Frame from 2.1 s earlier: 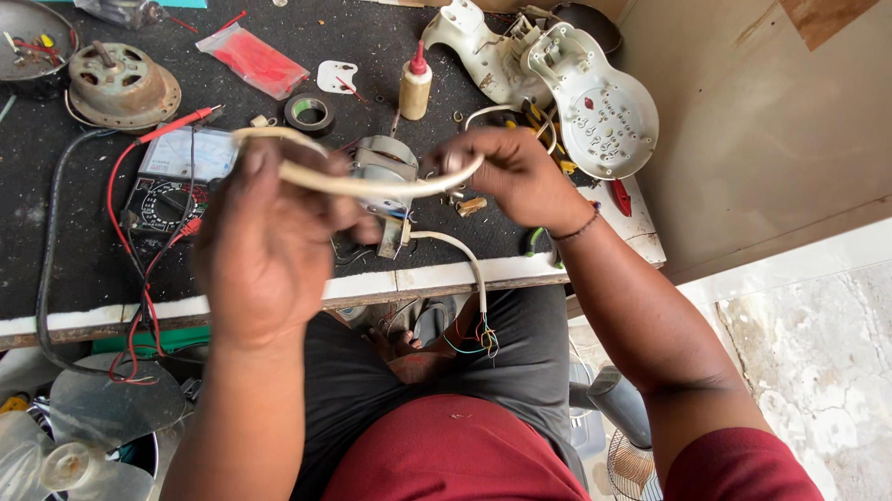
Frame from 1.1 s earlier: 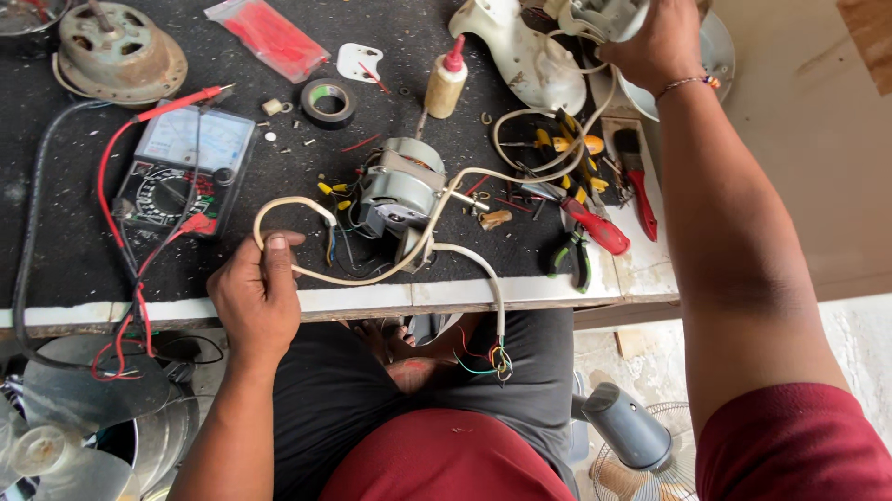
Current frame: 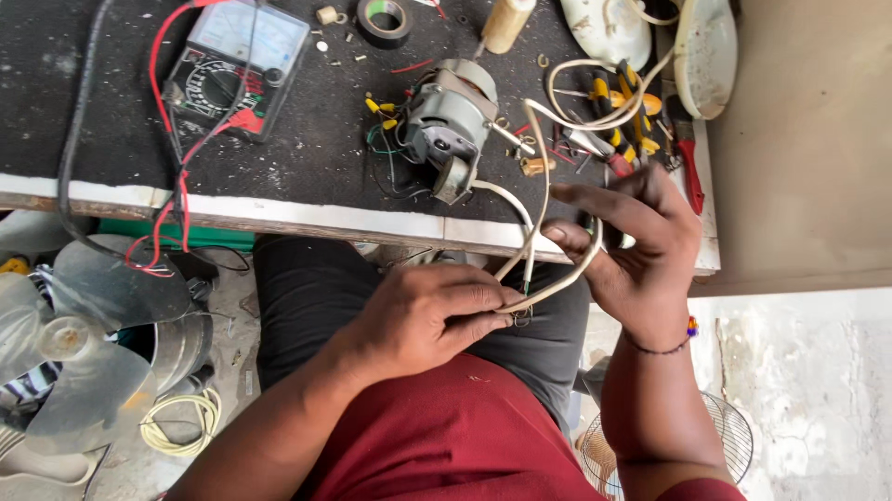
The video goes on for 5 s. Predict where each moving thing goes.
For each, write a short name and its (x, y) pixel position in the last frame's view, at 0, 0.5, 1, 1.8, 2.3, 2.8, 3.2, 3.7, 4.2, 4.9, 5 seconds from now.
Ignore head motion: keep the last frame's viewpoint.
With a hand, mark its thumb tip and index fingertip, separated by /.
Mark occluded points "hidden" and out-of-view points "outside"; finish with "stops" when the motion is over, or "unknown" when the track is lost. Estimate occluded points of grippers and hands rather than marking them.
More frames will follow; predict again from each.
cream power cord: (534, 234) (590, 270) (567, 247) (552, 269) (550, 266) (532, 260) (535, 256) (540, 256) (541, 250) (548, 254) (553, 251)
green and black cutting pliers: (609, 214) (609, 214) (609, 214) (609, 214) (609, 214) (609, 214) (609, 214) (600, 218) (592, 211) (763, 241) (748, 240)
red-handled screwdriver: (613, 161) (613, 161) (613, 161) (613, 161) (613, 161) (628, 175) (634, 187) (625, 179) (642, 214) (651, 222) (651, 222)
left hand: (505, 319)/(521, 303) (510, 293)/(525, 274) (481, 281)/(485, 268) (485, 320)/(485, 303) (482, 312)/(489, 307) (417, 250)/(419, 236) (428, 239)/(427, 227) (452, 246)/(454, 233) (449, 240)/(451, 232) (458, 249)/(455, 248) (460, 249)/(457, 246)
right hand: (547, 227)/(562, 198) (520, 346)/(509, 326) (515, 313)/(522, 276) (511, 341)/(512, 336) (569, 265)/(574, 273) (625, 190)/(640, 168) (639, 198)/(644, 182) (620, 230)/(601, 194) (607, 218)/(599, 187) (803, 241)/(782, 205) (787, 238)/(775, 210)

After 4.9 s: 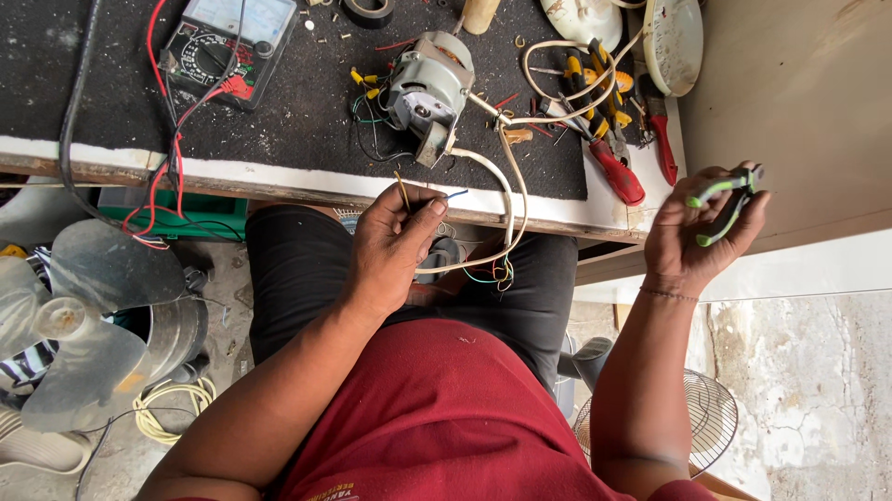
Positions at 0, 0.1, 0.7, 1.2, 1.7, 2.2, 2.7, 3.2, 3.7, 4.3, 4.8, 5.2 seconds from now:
cream power cord: (524, 209) (529, 207) (533, 204) (543, 202) (540, 200) (540, 200) (533, 184) (539, 200) (535, 196) (567, 186) (575, 169) (574, 165)
green and black cutting pliers: (728, 199) (713, 197) (506, 255) (501, 243) (502, 243) (510, 243) (527, 243) (496, 242) (506, 238) (537, 221) (566, 205) (547, 201)
left hand: (441, 206)/(438, 205) (442, 206)/(439, 204) (457, 211)/(455, 203) (470, 226)/(466, 216) (480, 236)/(477, 226) (480, 228)/(478, 222) (473, 216)/(470, 211) (478, 220)/(474, 213) (490, 227)/(488, 219) (510, 236)/(525, 227) (511, 183)/(516, 180) (522, 192)/(523, 189)
right hand: (765, 199)/(746, 168) (750, 196)/(739, 171) (505, 253)/(496, 224) (487, 254)/(489, 224) (487, 247)/(489, 228) (502, 240)/(496, 223) (535, 244)/(514, 198) (481, 246)/(486, 208) (491, 236)/(489, 221) (676, 127)/(654, 128) (543, 208)/(547, 171) (521, 202)/(528, 164)

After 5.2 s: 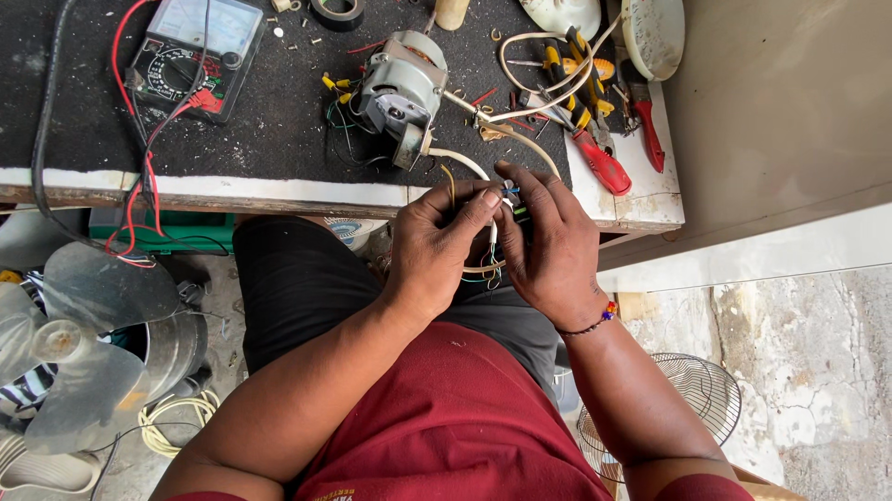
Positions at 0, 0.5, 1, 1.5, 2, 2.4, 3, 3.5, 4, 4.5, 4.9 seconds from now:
cream power cord: (548, 161) (535, 151) (536, 197) (515, 137) (522, 165) (499, 157) (488, 156) (480, 156) (482, 156) (482, 154) (484, 145)
green and black cutting pliers: (514, 203) (528, 186) (740, 86) (557, 167) (553, 206) (522, 200) (500, 199) (501, 199) (505, 194) (505, 194) (514, 178)
left hand: (497, 193)/(499, 189) (501, 195)/(508, 176) (456, 206)/(471, 194) (472, 164)/(481, 149) (455, 169)/(471, 154) (478, 190)/(486, 180) (479, 194)/(485, 184) (473, 195)/(477, 192) (472, 190)/(483, 183) (479, 191)/(479, 192) (492, 180)/(488, 181)
right hand: (496, 203)/(500, 164) (513, 188)/(516, 181) (737, 51)/(710, 62) (508, 186)/(526, 155) (509, 210)/(522, 197) (500, 205)/(504, 179) (483, 199)/(485, 177) (486, 202)/(489, 181) (483, 198)/(486, 198) (490, 198)/(493, 191) (497, 178)/(500, 170)

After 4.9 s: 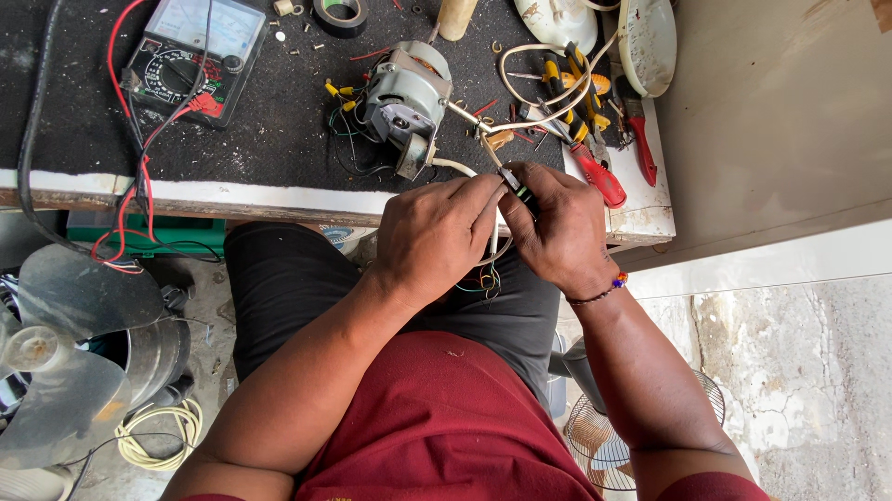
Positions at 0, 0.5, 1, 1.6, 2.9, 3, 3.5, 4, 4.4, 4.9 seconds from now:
cream power cord: (492, 156) (525, 124) (521, 193) (540, 192) (589, 159) (591, 159) (581, 159) (559, 188) (557, 192) (559, 184)
green and black cutting pliers: (519, 189) (503, 150) (578, 131) (549, 177) stops
white motor cable with coloured wire ends: (466, 170) (466, 170) (466, 170) (466, 170) (486, 202) (486, 206) (480, 196) (474, 207) (461, 198) (466, 209)
left hand: (499, 191)/(495, 192) (481, 153)/(483, 152) (429, 163)/(444, 152) (454, 183)/(453, 163) (468, 227)/(485, 219) (470, 242)/(483, 227) (412, 198)/(452, 187) (464, 249)/(458, 265) (473, 213)/(474, 197) (458, 208)/(462, 195)
right hand: (502, 188)/(505, 180) (482, 149)/(493, 154) (569, 136)/(581, 122) (558, 168)/(567, 145) (513, 232)/(515, 220) (493, 228)/(498, 232) (484, 218)/(486, 215) (495, 202)/(484, 218) (462, 222)/(460, 244) (483, 217)/(492, 195)

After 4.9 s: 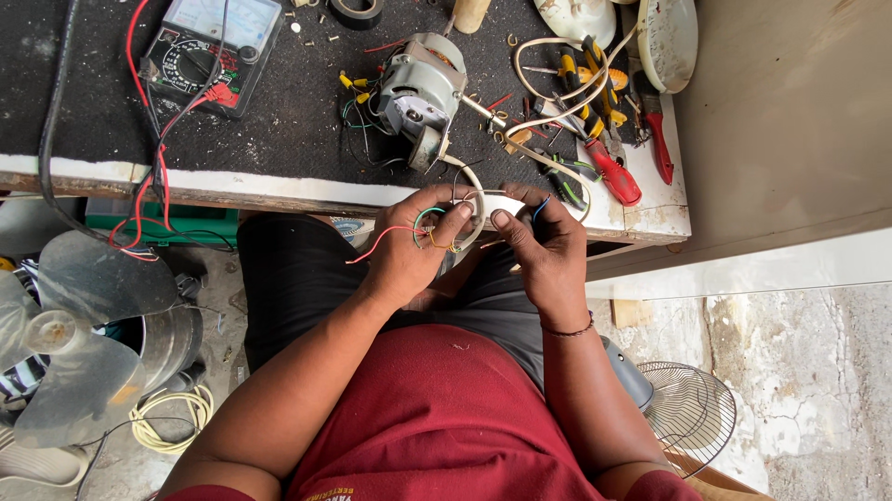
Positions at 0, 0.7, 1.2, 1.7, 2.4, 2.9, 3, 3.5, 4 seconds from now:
cream power cord: (574, 181) (568, 173) (553, 184) (532, 184) (525, 175) (523, 174) (523, 174) (520, 173) (508, 161)
left hand: (470, 204)/(475, 191) (464, 201)/(468, 199) (451, 197)/(458, 181) (467, 208)/(467, 188) (467, 206)/(472, 188) (473, 206)/(474, 190) (474, 207)/(474, 194) (468, 207)/(472, 198) (481, 218)/(485, 208)
right hand: (495, 214)/(505, 191) (548, 192)/(537, 186) (507, 226)/(502, 204) (475, 231)/(486, 195) (479, 229)/(492, 201) (478, 228)/(490, 201) (476, 229)/(488, 202) (482, 228)/(492, 202) (496, 216)/(482, 215)

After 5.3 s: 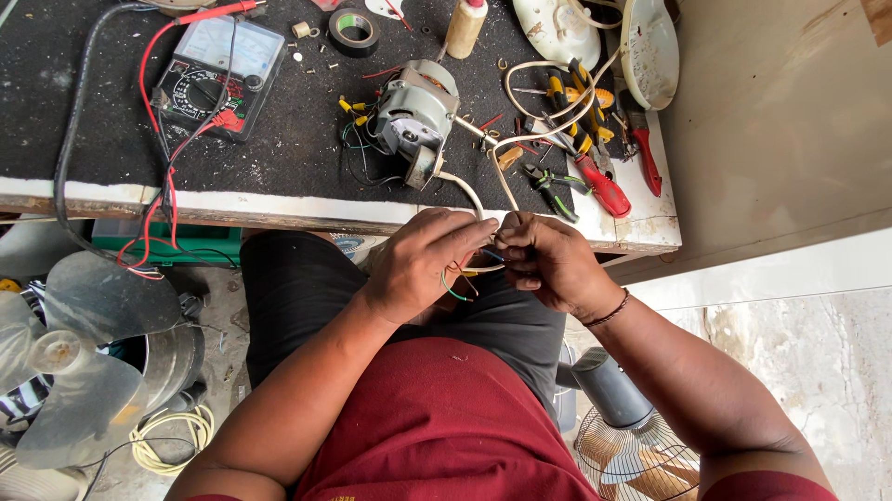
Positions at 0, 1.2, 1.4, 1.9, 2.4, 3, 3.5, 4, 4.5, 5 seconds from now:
cream power cord: (505, 188) (500, 182) (498, 179) (499, 179) (497, 172) (508, 208) (506, 191) (506, 175) (515, 180) (518, 188)
left hand: (478, 239)/(493, 228) (475, 230)/(480, 225) (468, 223)/(472, 219) (474, 226)/(478, 221) (471, 223)/(471, 217) (454, 206)/(455, 197) (455, 205)/(450, 179) (436, 235)/(428, 185) (461, 217)/(459, 192) (469, 225)/(476, 219)
right hand: (503, 242)/(516, 246) (499, 220)/(506, 243) (498, 225)/(500, 209) (493, 231)/(500, 237) (484, 225)/(486, 210) (517, 193)/(505, 196) (483, 232)/(480, 220) (503, 209)/(511, 191) (510, 213)/(515, 201) (489, 230)/(497, 206)

